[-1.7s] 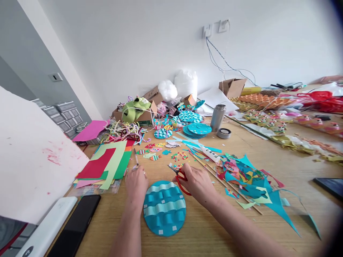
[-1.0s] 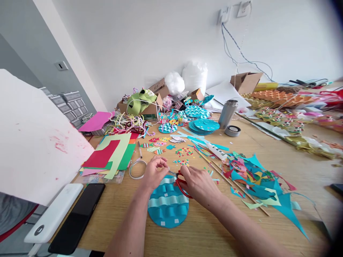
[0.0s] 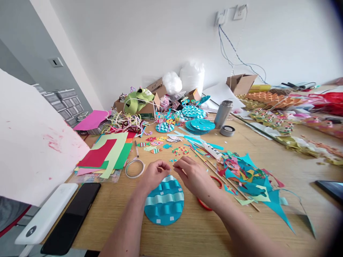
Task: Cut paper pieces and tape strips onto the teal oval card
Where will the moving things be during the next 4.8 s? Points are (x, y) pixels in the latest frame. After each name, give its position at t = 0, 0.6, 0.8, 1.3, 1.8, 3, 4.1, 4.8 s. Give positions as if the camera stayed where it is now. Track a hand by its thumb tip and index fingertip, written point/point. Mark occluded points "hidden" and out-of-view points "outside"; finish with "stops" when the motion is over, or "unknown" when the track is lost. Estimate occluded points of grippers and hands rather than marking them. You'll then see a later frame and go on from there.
small white tape piece: (171, 168) (172, 172) (173, 173) (175, 174) (177, 170) (172, 177) stops
left hand: (170, 171)/(170, 170) (171, 172)/(173, 171) (168, 167)/(171, 163) (154, 170)/(156, 170) (163, 172)/(164, 168) (164, 180)/(171, 176) (166, 178)/(171, 175) (171, 181)/(171, 176)
right hand: (177, 167)/(176, 171) (178, 170)/(176, 174) (179, 169)/(178, 173) (177, 173)/(180, 177) (176, 168)/(181, 173) (174, 177)/(176, 181) stops

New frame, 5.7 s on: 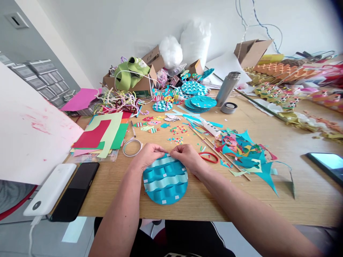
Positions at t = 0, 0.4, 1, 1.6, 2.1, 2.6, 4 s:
teal oval card with wavy strips: (166, 179) (165, 179) (165, 179) (165, 179) (166, 182) (169, 171) (166, 173)
red-handled scissors: (206, 159) (206, 159) (206, 159) (206, 159) (206, 159) (206, 159) (195, 139)
left hand: (167, 156)/(168, 153) (167, 155)/(169, 153) (169, 156)/(168, 153) (168, 157)/(168, 154) (169, 158)/(166, 153) (158, 151)/(158, 149) (141, 140)/(141, 144)

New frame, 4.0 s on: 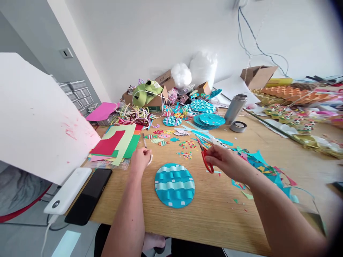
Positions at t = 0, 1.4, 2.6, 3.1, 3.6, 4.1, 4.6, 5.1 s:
red-handled scissors: (205, 155) (204, 156) (201, 157) (194, 163) (195, 163) stops
thin white tape roll: (147, 156) (183, 156) (180, 151) (179, 152) (179, 151) (179, 151) (179, 151) (176, 151)
left hand: (153, 151)/(152, 156) (183, 163)/(182, 165) (179, 156)/(177, 158) (178, 155)/(175, 157) (178, 155)/(175, 156) (178, 155)/(176, 157) (178, 155)/(175, 157) (175, 155)/(174, 156)
right hand: (204, 157)/(208, 159) (190, 154)/(194, 155) (188, 155)/(194, 157) (183, 163)/(191, 165) (183, 164)/(192, 169) (183, 165)/(193, 170) (184, 164)/(195, 169) (185, 161)/(193, 166)

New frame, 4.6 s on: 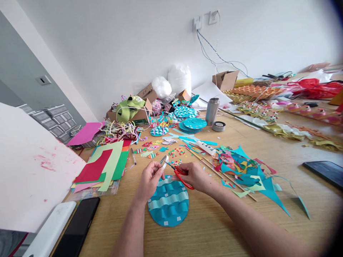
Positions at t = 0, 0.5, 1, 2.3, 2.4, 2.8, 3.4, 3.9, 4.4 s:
red-handled scissors: (180, 173) (180, 172) (179, 174) (211, 193) (210, 193) (204, 200) stops
thin white tape roll: (163, 164) (161, 164) (141, 169) (136, 176) stops
small white tape piece: hidden (168, 158) (166, 164) (161, 170) (161, 170) (167, 174) (166, 175) (173, 170) (174, 169)
left hand: (164, 168)/(163, 170) (162, 168)/(161, 169) (151, 167)/(152, 168) (162, 169)/(160, 170) (162, 170)/(161, 171) (165, 176)/(166, 178) (164, 174)/(165, 173) (149, 176)/(149, 182) (157, 177)/(157, 176)
right hand: (172, 176)/(184, 178) (173, 172)/(182, 175) (176, 171)/(182, 173) (218, 188)/(218, 194) (217, 188)/(218, 194) (172, 170)/(173, 175) (172, 174)/(171, 176) (176, 171)/(177, 175) (175, 170)/(178, 173)

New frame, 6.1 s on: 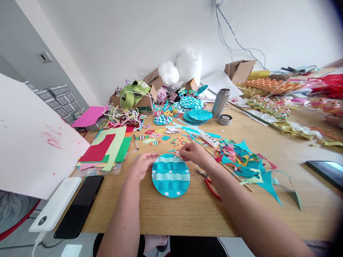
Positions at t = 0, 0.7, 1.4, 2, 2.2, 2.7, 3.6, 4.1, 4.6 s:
small white tape piece: (177, 153) (170, 155) (170, 155) (170, 155) (170, 155) (170, 155) (170, 155) hidden hidden
left hand: (160, 160)/(161, 156) (166, 159)/(166, 154) (166, 159)/(167, 153) (166, 159)/(167, 152) (166, 159)/(167, 152) (167, 159)/(167, 152) (166, 159)/(168, 152) (165, 159)/(168, 154) (168, 160)/(169, 156)
right hand: (179, 153)/(182, 157) (173, 154)/(173, 156) (174, 155)/(172, 157) (174, 155)/(172, 157) (174, 155)/(172, 157) (174, 155)/(173, 158) (174, 155)/(173, 159) (173, 157)/(170, 159) (171, 160)/(168, 162)

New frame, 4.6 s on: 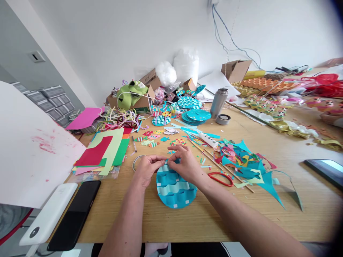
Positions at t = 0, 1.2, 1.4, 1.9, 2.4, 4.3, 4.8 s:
left hand: (168, 163)/(168, 159) (167, 163)/(166, 156) (167, 163)/(166, 156) (161, 160)/(159, 154) (153, 151)/(150, 147) unknown
right hand: (170, 162)/(168, 165) (166, 163)/(169, 162) (167, 164)/(169, 164) (172, 160)/(183, 166) (172, 163)/(181, 169) (181, 164)/(171, 168) (180, 164)/(170, 167)

